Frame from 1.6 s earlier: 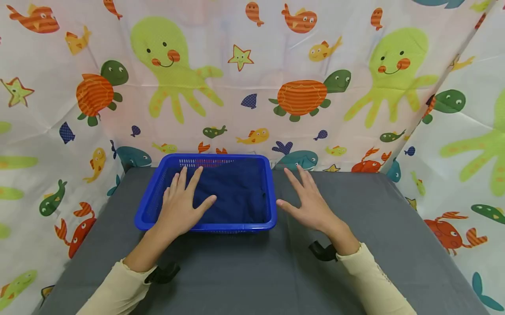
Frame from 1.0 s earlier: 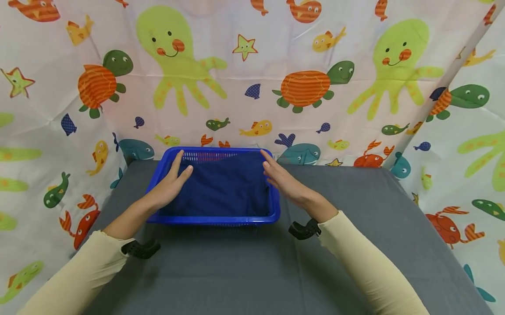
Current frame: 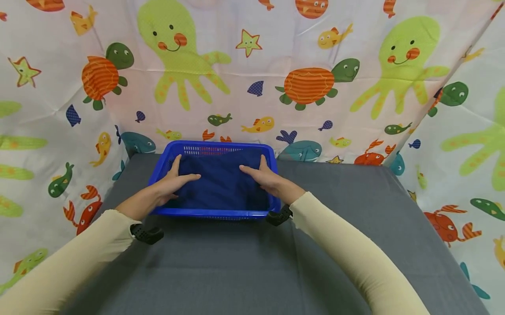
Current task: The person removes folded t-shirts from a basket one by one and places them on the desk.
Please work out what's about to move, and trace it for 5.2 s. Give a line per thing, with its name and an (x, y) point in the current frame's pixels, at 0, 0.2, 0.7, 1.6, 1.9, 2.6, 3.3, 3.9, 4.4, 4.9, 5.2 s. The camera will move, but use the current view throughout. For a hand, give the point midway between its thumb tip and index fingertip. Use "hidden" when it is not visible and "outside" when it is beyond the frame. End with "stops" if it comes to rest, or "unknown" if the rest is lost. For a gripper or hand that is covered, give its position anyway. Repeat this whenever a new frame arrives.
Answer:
folded navy blue t-shirt: (216, 182) (216, 182) (216, 182) (216, 181) (217, 178) (213, 179) (213, 179) (210, 165) (214, 158) (235, 154) (258, 157)
left hand: (191, 163) (190, 164) (196, 165) (199, 171) (196, 166) (196, 171) (191, 172) (184, 154) (185, 149) (202, 147) (222, 148)
right hand: (255, 160) (255, 160) (250, 162) (243, 165) (241, 165) (235, 174) (243, 168) (251, 157) (255, 147) (274, 141) (295, 145)

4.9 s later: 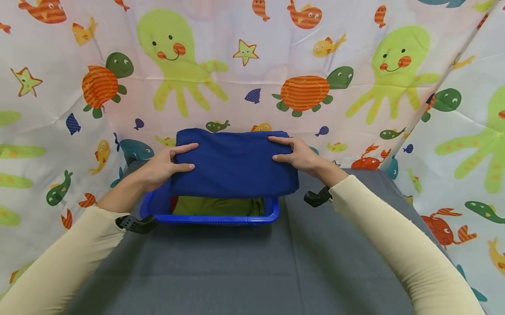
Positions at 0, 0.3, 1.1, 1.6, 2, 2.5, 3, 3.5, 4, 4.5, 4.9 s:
folded navy blue t-shirt: (234, 164) (256, 166) (309, 169) (326, 175) (335, 180) (336, 186) (335, 189) stops
left hand: (201, 156) (221, 156) (276, 156) (297, 164) (309, 166) (308, 165) (309, 168) (310, 169) (305, 169) (277, 167) (243, 174)
right hand: (272, 148) (292, 152) (336, 156) (351, 162) (358, 166) (358, 167) (356, 172) (358, 173) (342, 172) (316, 173) (296, 179)

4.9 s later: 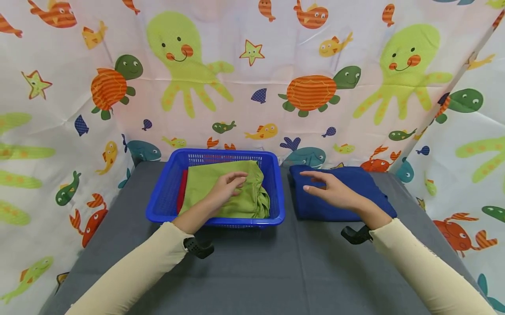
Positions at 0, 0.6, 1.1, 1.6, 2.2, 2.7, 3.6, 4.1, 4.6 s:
left hand: (249, 175) (221, 180) (204, 171) (198, 169) (195, 171) (205, 177) (208, 177) (210, 176) (208, 170)
right hand: (303, 180) (274, 181) (260, 172) (252, 168) (248, 173) (240, 181) (240, 180) (246, 176) (252, 171)

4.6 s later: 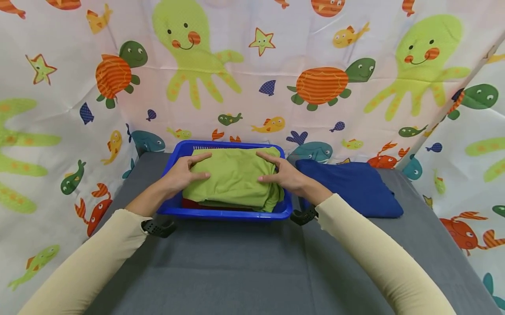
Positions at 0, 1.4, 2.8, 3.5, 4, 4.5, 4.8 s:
folded lime green t-shirt: (234, 179) (264, 175) (330, 189) (372, 212) (390, 235) (398, 249) (397, 252)
left hand: (214, 163) (237, 158) (295, 175) (335, 195) (350, 220) (357, 235) (355, 242)
right hand: (259, 164) (290, 157) (348, 176) (386, 194) (403, 218) (410, 230) (406, 236)

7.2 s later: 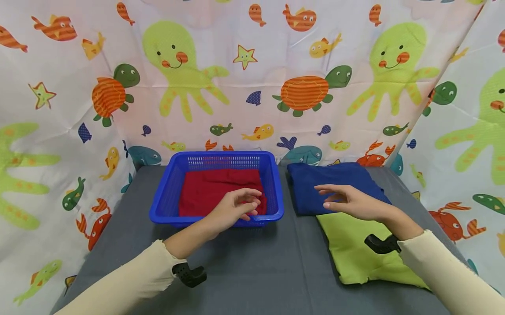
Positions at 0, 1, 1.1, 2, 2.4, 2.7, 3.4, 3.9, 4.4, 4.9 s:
left hand: (262, 198) (217, 175) (214, 176) (203, 180) (197, 175) (198, 177) (199, 177) (204, 181) (208, 183) (206, 180)
right hand: (320, 196) (272, 175) (268, 176) (247, 175) (248, 177) (250, 176) (249, 177) (243, 179) stops

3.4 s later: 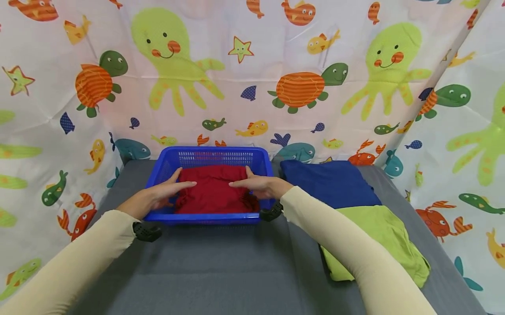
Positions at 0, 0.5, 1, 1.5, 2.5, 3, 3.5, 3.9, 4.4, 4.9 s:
folded red t-shirt: (215, 189) (215, 191) (215, 192) (212, 192) (209, 190) (211, 185) (218, 180) (225, 182) (234, 185) (243, 184)
left hand: (191, 174) (195, 178) (200, 180) (198, 177) (193, 175) (191, 169) (195, 163) (200, 163) (206, 166) (211, 163)
right hand: (242, 174) (236, 176) (232, 181) (233, 178) (236, 180) (241, 174) (250, 167) (258, 168) (270, 171) (281, 167)

